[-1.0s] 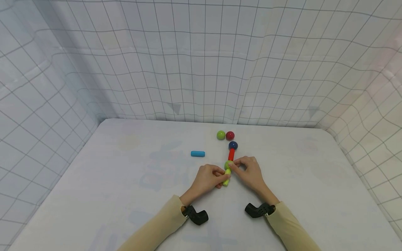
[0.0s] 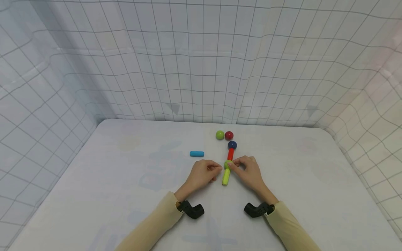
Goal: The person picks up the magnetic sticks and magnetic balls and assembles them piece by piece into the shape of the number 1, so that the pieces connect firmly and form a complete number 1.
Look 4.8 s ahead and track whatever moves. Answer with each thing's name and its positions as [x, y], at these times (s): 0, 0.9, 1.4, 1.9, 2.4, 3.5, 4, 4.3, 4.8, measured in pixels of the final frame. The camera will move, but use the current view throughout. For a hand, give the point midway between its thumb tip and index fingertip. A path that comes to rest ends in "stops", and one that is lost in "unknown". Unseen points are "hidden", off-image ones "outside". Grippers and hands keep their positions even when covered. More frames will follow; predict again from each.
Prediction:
green magnetic ball: [220, 135] [220, 135] [221, 135] [221, 135] [218, 138] [215, 143] [215, 144] [216, 147] [216, 157]
left hand: [215, 168] [213, 135] [216, 132] [215, 133] [213, 137] [211, 142] [212, 145] [212, 147] [212, 158]

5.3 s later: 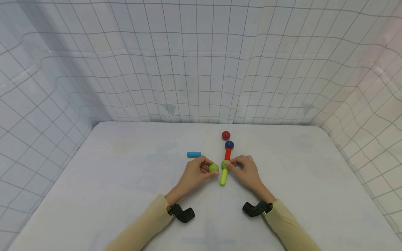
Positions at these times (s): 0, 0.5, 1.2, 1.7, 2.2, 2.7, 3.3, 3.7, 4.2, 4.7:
green magnetic ball: [214, 169] [213, 175] [214, 181] [214, 183] [215, 186] [217, 188] [218, 189] stops
left hand: [209, 170] [209, 176] [211, 181] [211, 183] [212, 187] [214, 189] [215, 191] stops

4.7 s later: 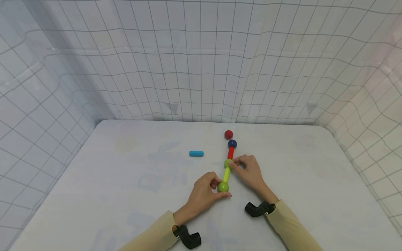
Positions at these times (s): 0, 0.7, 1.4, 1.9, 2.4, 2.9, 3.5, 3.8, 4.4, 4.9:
left hand: [220, 189] [221, 189] [222, 188] [213, 174] [200, 156] [194, 150] [192, 151] stops

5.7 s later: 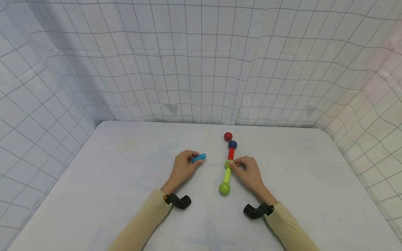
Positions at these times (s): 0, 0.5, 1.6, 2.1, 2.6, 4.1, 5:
light blue magnetic stick: [199, 158] [204, 162] [213, 174] [214, 178] [218, 183] [218, 196] [221, 199]
left hand: [195, 158] [199, 163] [208, 176] [209, 181] [211, 186] [214, 196] [216, 199]

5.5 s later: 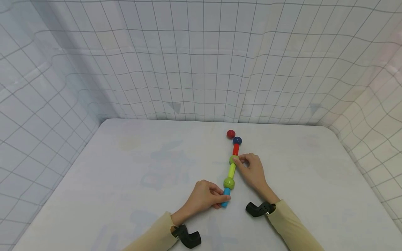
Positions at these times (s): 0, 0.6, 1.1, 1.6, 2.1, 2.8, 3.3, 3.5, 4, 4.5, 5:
left hand: [221, 198] [222, 197] [223, 197] [223, 197] [224, 196] [225, 195] [224, 192] [224, 191] [221, 192] [217, 159] [223, 135]

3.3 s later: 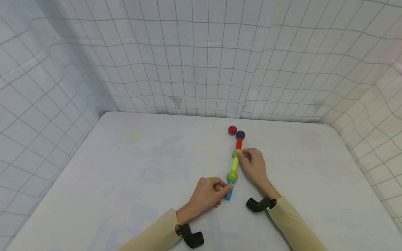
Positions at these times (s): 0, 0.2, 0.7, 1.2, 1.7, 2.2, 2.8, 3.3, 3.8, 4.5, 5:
green magnetic ball: [232, 176] [232, 176] [232, 175] [232, 176] [232, 176] [232, 176] [232, 176] [233, 176] [233, 173] [232, 167] [232, 167]
light blue magnetic stick: [229, 190] [229, 190] [230, 189] [229, 189] [230, 189] [229, 190] [230, 190] [230, 190] [231, 187] [230, 181] [230, 181]
red magnetic ball: [232, 130] [232, 130] [232, 130] [232, 130] [232, 130] [231, 131] [225, 132] [220, 132] [215, 136] [209, 142] [208, 150]
yellow-green magnetic stick: [235, 164] [235, 164] [235, 163] [235, 163] [235, 164] [235, 164] [236, 164] [236, 164] [235, 161] [234, 156] [235, 155]
left hand: [224, 188] [224, 187] [222, 188] [218, 156] [225, 131] [227, 131] [222, 131] [215, 130] [210, 132] [205, 140] [204, 148]

